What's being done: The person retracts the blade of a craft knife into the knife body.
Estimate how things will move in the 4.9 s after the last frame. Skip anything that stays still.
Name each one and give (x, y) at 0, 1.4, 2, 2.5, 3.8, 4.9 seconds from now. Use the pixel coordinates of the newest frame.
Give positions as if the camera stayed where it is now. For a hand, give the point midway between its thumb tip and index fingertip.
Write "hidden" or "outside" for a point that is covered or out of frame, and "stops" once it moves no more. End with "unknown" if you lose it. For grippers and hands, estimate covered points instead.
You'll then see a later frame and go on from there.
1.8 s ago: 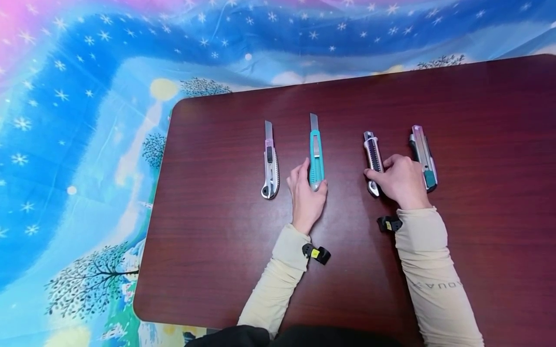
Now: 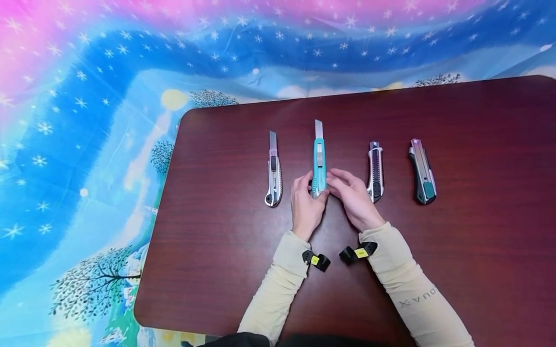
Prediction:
teal craft knife: (320, 162) (331, 181) stops
left hand: (324, 180) (342, 204) stops

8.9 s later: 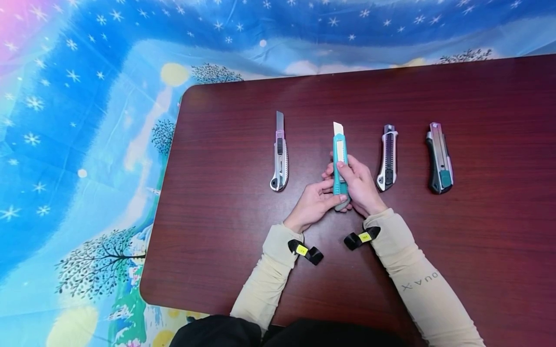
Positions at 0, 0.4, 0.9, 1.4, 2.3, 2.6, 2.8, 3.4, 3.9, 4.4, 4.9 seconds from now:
left hand: (351, 192) (350, 191) (349, 189) (345, 182) (348, 186) (348, 186) (348, 185) (344, 180) (342, 179) stops

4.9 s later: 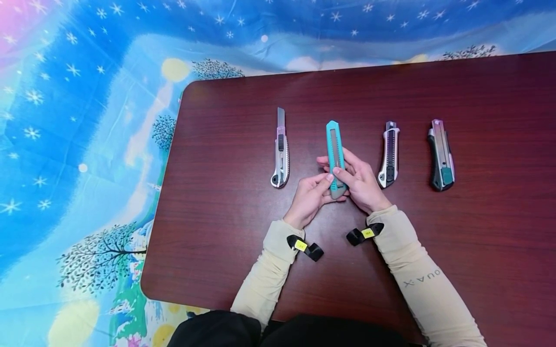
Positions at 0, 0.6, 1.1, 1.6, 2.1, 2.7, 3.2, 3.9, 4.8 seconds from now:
teal craft knife: (335, 159) (339, 156) (336, 150) (334, 152) (329, 153) (329, 153) (331, 154) (333, 154) (334, 139)
left hand: (341, 174) (342, 172) (333, 167) (334, 171) (331, 169) (332, 170) (333, 172) (336, 173) (276, 164)
right hand: (333, 159) (338, 154) (339, 152) (343, 153) (340, 156) (340, 157) (343, 155) (346, 154) (314, 156)

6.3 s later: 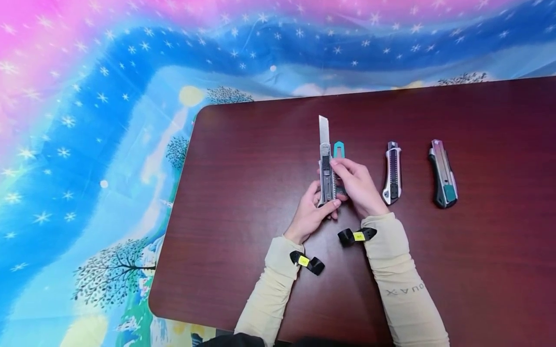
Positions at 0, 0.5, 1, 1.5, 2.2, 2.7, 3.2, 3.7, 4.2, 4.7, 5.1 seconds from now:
silver craft knife with black slider: (327, 170) (333, 174) (335, 178) (332, 182) stops
right hand: (332, 163) (335, 163) (332, 165) (326, 166) (324, 166) (324, 166) (324, 167) stops

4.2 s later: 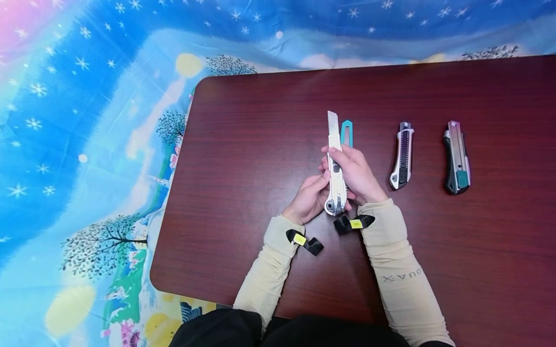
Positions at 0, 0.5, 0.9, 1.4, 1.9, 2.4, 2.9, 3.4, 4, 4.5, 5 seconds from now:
left hand: (343, 177) (342, 177) (342, 175) (339, 176) (338, 168) (338, 168) (338, 168) stops

